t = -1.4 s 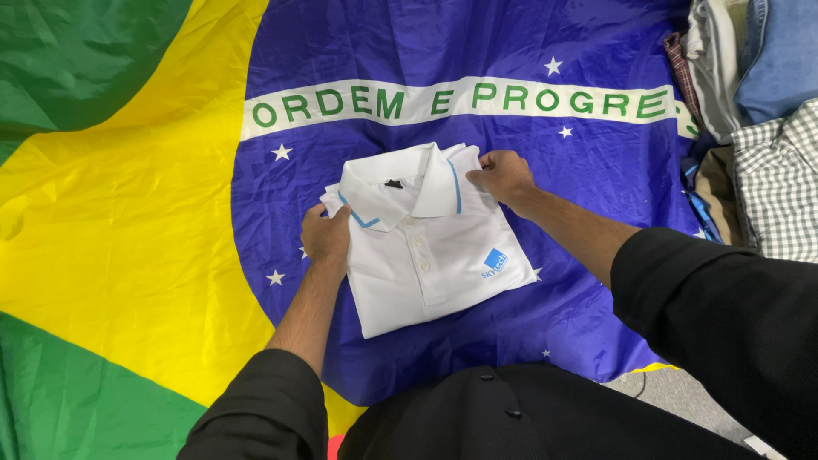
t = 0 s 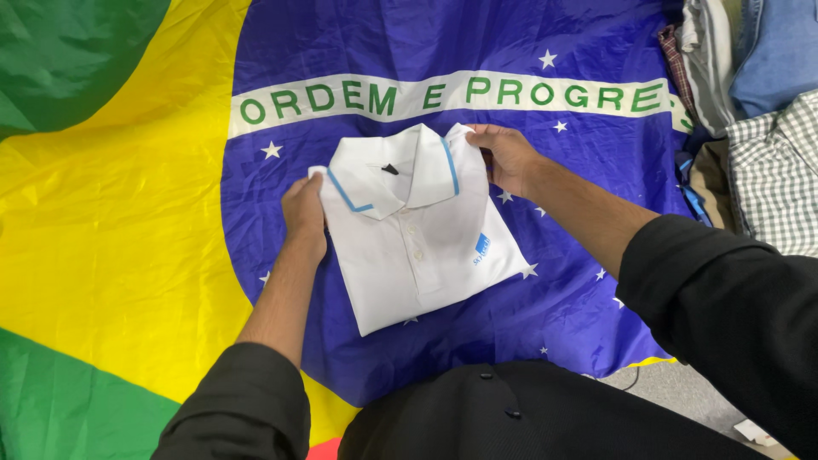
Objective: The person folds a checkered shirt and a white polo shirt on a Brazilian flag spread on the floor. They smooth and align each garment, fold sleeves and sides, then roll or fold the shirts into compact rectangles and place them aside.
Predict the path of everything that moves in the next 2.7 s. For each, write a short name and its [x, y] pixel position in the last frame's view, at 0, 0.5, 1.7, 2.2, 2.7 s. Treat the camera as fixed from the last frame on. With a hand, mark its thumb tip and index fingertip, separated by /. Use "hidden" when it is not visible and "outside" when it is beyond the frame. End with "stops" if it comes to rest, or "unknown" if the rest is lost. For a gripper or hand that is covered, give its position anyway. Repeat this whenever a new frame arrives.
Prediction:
white polo shirt with blue trim: [417, 231] [417, 240] [426, 238] [427, 234] [437, 232]
left hand: [323, 179]/[329, 183] [362, 263]/[339, 252] [366, 319]/[356, 334] [367, 314]/[352, 333] [369, 314]/[362, 320]
right hand: [469, 138]/[460, 140] [492, 217]/[494, 210] [534, 277]/[536, 271] [537, 280]/[537, 268] [545, 277]/[549, 268]

